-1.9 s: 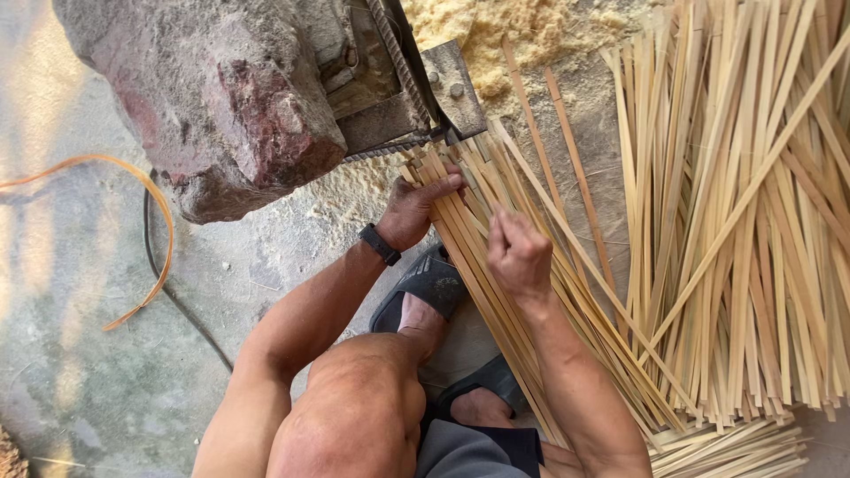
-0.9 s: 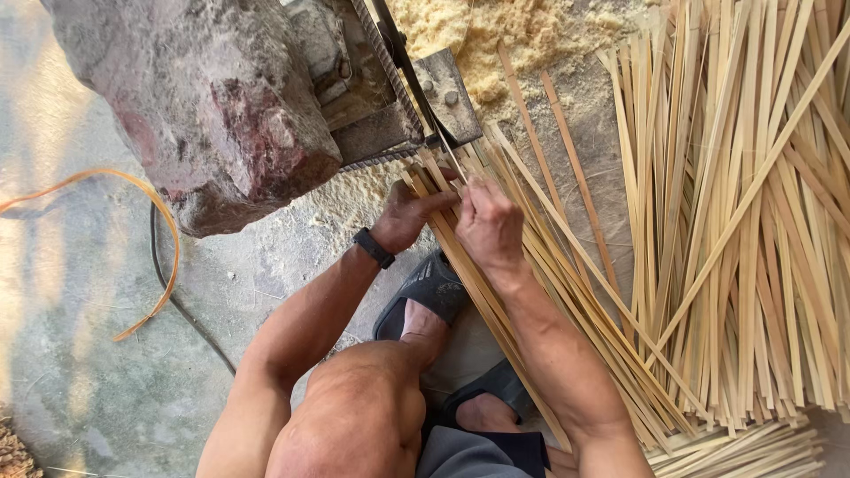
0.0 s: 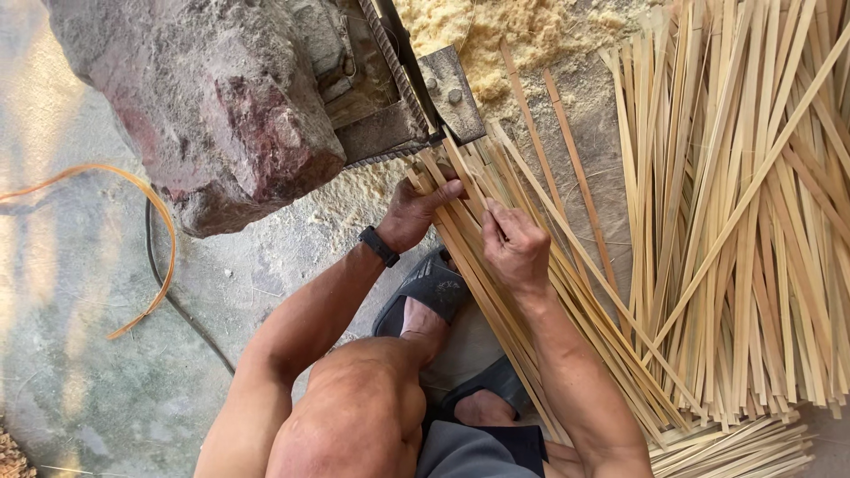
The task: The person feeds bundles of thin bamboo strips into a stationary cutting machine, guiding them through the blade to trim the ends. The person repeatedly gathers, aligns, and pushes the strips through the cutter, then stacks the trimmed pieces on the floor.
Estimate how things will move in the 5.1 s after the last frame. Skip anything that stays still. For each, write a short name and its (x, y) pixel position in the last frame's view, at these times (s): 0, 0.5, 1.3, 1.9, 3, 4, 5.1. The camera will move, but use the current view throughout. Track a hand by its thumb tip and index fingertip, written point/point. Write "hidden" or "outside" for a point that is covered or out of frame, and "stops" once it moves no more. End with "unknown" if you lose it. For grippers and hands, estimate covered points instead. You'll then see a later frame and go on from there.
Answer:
right hand: (487, 214)/(489, 199) (466, 175)/(467, 172) (471, 186)/(471, 183) (476, 186)/(475, 177) (462, 173)/(464, 171) (458, 168)/(461, 157) (468, 181)/(479, 189)

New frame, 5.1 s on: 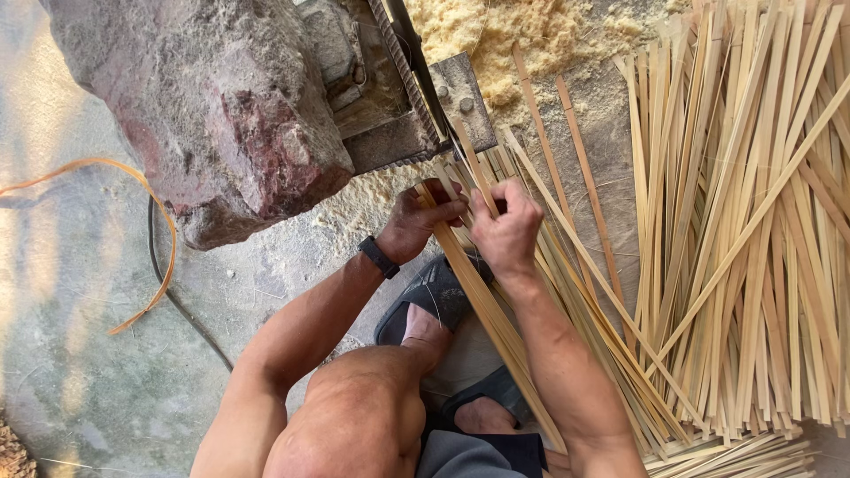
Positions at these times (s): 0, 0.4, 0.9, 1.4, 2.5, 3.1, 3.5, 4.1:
left hand: (459, 207)/(458, 198) (462, 203)/(457, 206) (438, 216)/(445, 191) (456, 207)/(459, 199) (463, 197)/(468, 187) (455, 197)/(461, 187) (452, 194)/(461, 182) (462, 203)/(467, 186)
right hand: (474, 191)/(485, 200) (518, 226)/(529, 231) (498, 234)/(498, 220) (472, 189)/(477, 180) (492, 245)/(492, 238) (502, 227)/(504, 219) (479, 197)/(482, 189) (493, 231)/(492, 222)

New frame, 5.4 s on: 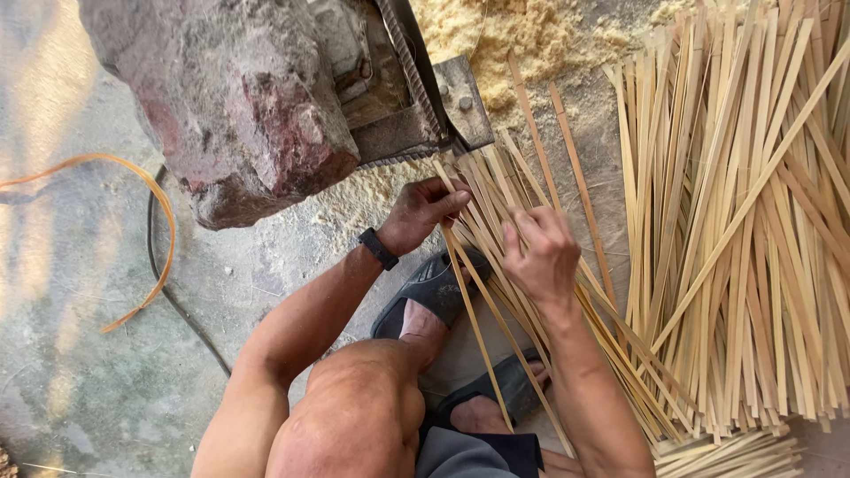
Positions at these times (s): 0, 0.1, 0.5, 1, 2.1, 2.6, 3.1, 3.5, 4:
small bundle of bamboo strips: (486, 303) (487, 301) (482, 299) (482, 302) (459, 208) hidden hidden hidden hidden
loose bunch of bamboo strips: (591, 316) (591, 316) (591, 316) (591, 316) (591, 316) (591, 316) (591, 316) (596, 314) (822, 298)
left hand: (464, 196)/(468, 196) (469, 197)/(471, 199) (453, 199)/(464, 181) (458, 236)/(468, 230) (455, 195)/(466, 184) (466, 188)/(475, 179) (448, 197)/(455, 195) (506, 240)/(506, 235) (502, 246)/(502, 239)
right hand: (504, 224)/(509, 210) (500, 242)/(510, 216) (490, 224)/(494, 208) (474, 191)/(478, 179) (473, 179)/(474, 166) (489, 215)/(488, 205) (517, 268)/(551, 223) (527, 316)/(568, 273) (718, 256)/(762, 222)

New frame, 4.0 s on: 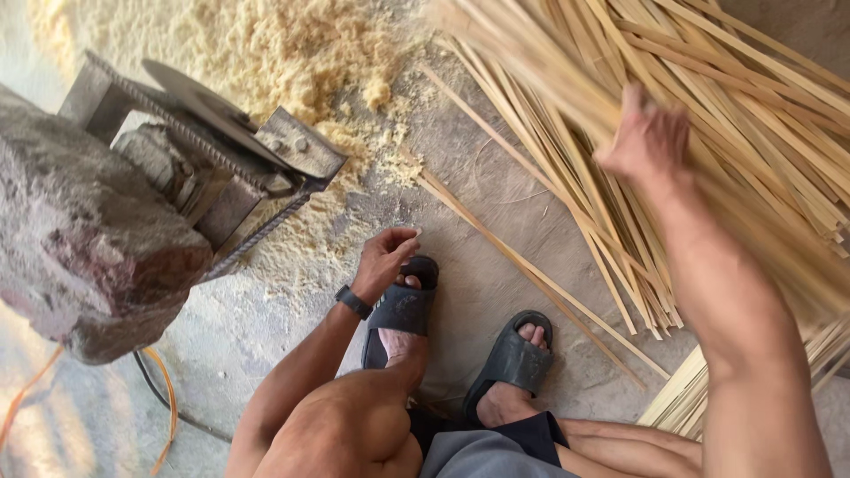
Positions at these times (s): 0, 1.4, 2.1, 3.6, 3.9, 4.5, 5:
thick bundle of bamboo strips: (691, 392) (691, 392) (766, 414) (729, 371) (679, 345) (732, 360) outside
left hand: (413, 241)/(415, 234) (401, 282)/(401, 268) (655, 394)/(642, 373) (666, 408)/(666, 394) (656, 394)/(653, 372) (672, 392)/(674, 375) (723, 462)/(737, 425)
right hand: (612, 148)/(629, 98) (795, 312)/outside (720, 401)/(761, 425) (737, 468)/outside (728, 429)/(792, 467) (680, 438)/(680, 438) (659, 463)/(646, 448)

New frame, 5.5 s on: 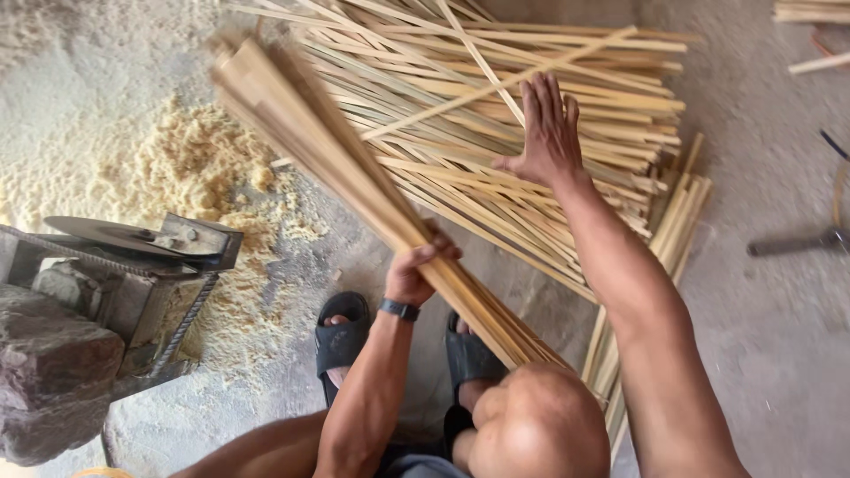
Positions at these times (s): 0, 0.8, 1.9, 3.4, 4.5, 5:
thick bundle of bamboo strips: (392, 219) (345, 197) (274, 155) (328, 393) (323, 352) (306, 338)
left hand: (430, 250)/(434, 225) (381, 208)/(383, 186) (393, 226)/(356, 180) (257, 369)/(270, 332) (253, 327)/(256, 320) (250, 315)/(248, 304)
right hand: (498, 163)/(531, 81) (438, 256)/(423, 183) (246, 276)/(280, 131) (328, 368)/(322, 355) (300, 310)/(298, 297) (242, 293)/(243, 282)

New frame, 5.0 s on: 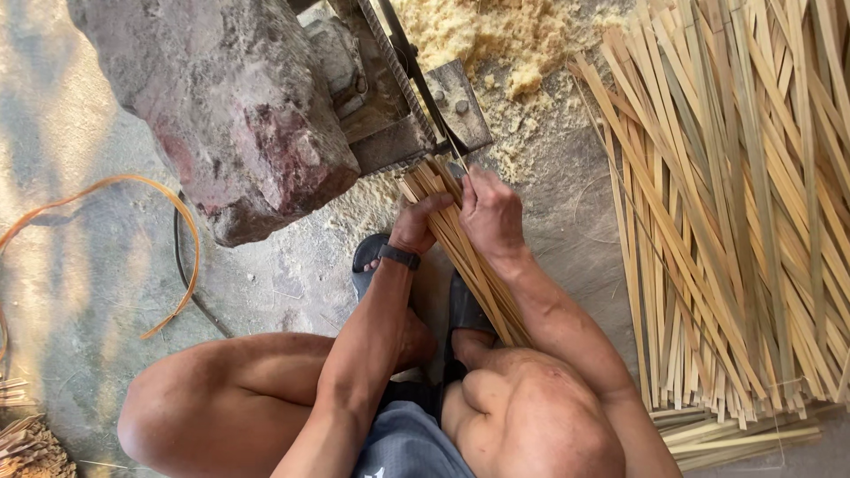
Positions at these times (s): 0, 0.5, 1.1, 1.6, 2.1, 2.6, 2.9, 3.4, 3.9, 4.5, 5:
thick bundle of bamboo strips: (470, 259) (479, 277) (472, 266) (481, 261) (473, 261) (472, 257) (483, 261) stops
left hand: (446, 196)/(445, 180) (445, 216)/(456, 187) (442, 208)/(442, 179) (452, 193)/(447, 175) (450, 195)/(449, 178) (453, 186)/(451, 175) (461, 190)/(460, 180) stops
right hand: (465, 176)/(469, 165) (489, 255)/(497, 243) (495, 216)/(498, 199) (500, 215)/(506, 200) (494, 226)/(494, 216) (463, 169)/(464, 168) (485, 229)/(491, 212) (463, 168)/(463, 162) (485, 232)/(489, 216) (502, 222)/(501, 215) (464, 172)/(465, 174)

